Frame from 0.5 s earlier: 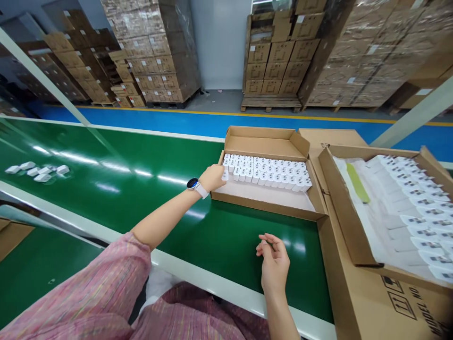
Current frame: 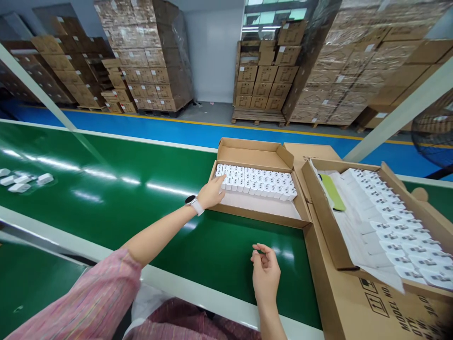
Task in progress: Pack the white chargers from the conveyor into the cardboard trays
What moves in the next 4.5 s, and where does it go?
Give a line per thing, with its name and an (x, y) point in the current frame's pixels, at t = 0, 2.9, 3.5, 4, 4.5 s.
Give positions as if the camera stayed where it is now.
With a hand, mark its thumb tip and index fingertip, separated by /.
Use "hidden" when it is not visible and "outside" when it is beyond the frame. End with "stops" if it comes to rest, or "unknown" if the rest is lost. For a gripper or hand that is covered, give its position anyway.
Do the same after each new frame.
right hand: (255, 251)/(256, 247) (259, 219)/(254, 216) (251, 234)/(250, 231) (260, 235)/(256, 233) (262, 237)/(259, 237)

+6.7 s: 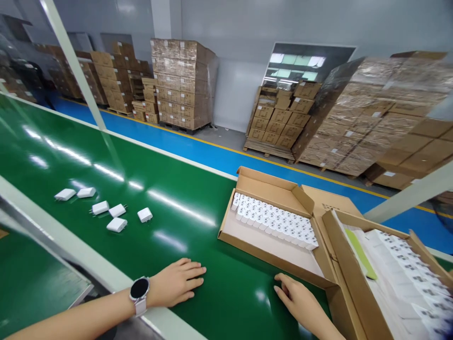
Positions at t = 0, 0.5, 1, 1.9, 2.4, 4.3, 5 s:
white charger: (145, 214) (151, 222) (180, 292) (178, 281) (189, 283) (202, 302) (264, 313)
white charger: (117, 225) (117, 225) (117, 225) (182, 274) (191, 279) (190, 285) (258, 305)
white charger: (117, 211) (117, 211) (117, 211) (117, 211) (175, 240) (190, 274) (252, 300)
white charger: (100, 208) (100, 208) (100, 208) (100, 208) (100, 208) (225, 263) (236, 263)
left hand: (191, 295)/(205, 285) (164, 229)/(165, 219) (202, 264)/(206, 262) (201, 285)/(208, 266) (177, 247)/(181, 238) (192, 265)/(197, 255) (233, 273)/(238, 259)
right hand: (277, 289)/(273, 288) (278, 289)/(273, 286) (220, 308)/(214, 281) (198, 293)/(200, 273) (200, 289)/(204, 272) (237, 261)/(224, 279) (234, 286)/(238, 278)

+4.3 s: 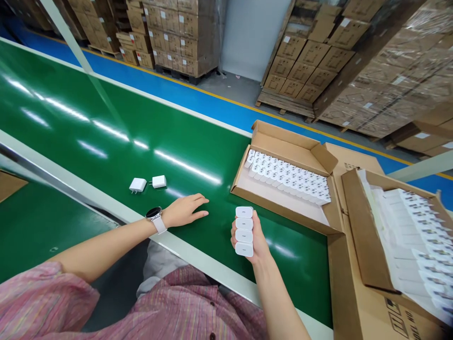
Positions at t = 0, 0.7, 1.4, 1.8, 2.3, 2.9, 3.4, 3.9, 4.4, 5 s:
white charger: (244, 249) (259, 234) hidden hidden hidden hidden (263, 260) (298, 244) (314, 205) (324, 208)
white charger: (244, 236) (263, 232) hidden hidden hidden hidden (261, 256) (305, 235) (314, 200) (315, 206)
white charger: (244, 224) (259, 230) (266, 233) (255, 236) (246, 240) (240, 241) (258, 253) (228, 220) (216, 231) (216, 222)
white charger: (244, 212) (250, 212) (247, 168) stops
white charger: (159, 181) (159, 181) (184, 194) (195, 200) (239, 235) (232, 236) (252, 248) (221, 226) (208, 232) (210, 222)
white charger: (137, 185) (137, 185) (137, 185) (137, 185) (137, 185) (229, 235) (252, 248) (218, 235) (200, 236) (207, 230)
left hand: (206, 213)/(209, 205) (246, 220)/(251, 209) (229, 170)/(235, 167) (185, 208)/(195, 196) (223, 236)/(230, 220) (212, 237)/(219, 229) (246, 260)/(247, 238) (227, 209)/(224, 223) (216, 236)/(217, 227) (216, 236)/(219, 218)
right hand: (250, 211)/(236, 225) (245, 230)/(248, 224) (240, 232)/(248, 225) (234, 237)/(242, 229) (232, 240)/(235, 229) (228, 240)/(230, 232) (253, 258)/(251, 243) (301, 238)/(307, 232) (313, 208)/(314, 200) (273, 209)/(273, 200)

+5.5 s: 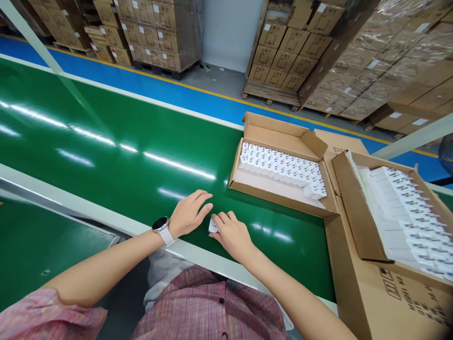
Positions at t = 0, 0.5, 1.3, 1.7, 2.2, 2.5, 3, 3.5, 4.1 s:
white charger: (263, 202) (308, 185) (304, 188) stops
white charger: (256, 202) (301, 183) (297, 187) stops
white charger: (213, 225) (293, 182) (289, 185) stops
left hand: (210, 204)/(213, 198) (212, 204)/(214, 202) (213, 208)/(214, 203) (212, 207)/(213, 203) (207, 208)/(207, 206) (207, 213)/(210, 209) (208, 221)/(215, 215) (208, 226)/(218, 219) (209, 228)/(219, 221)
right hand: (212, 236)/(209, 220) (293, 186)/(296, 178) (298, 195)/(301, 186) (299, 192)/(303, 188) (309, 203)/(312, 198) (315, 214)/(314, 209) (305, 218)/(301, 214) (300, 221)/(296, 218) (300, 223)/(296, 219)

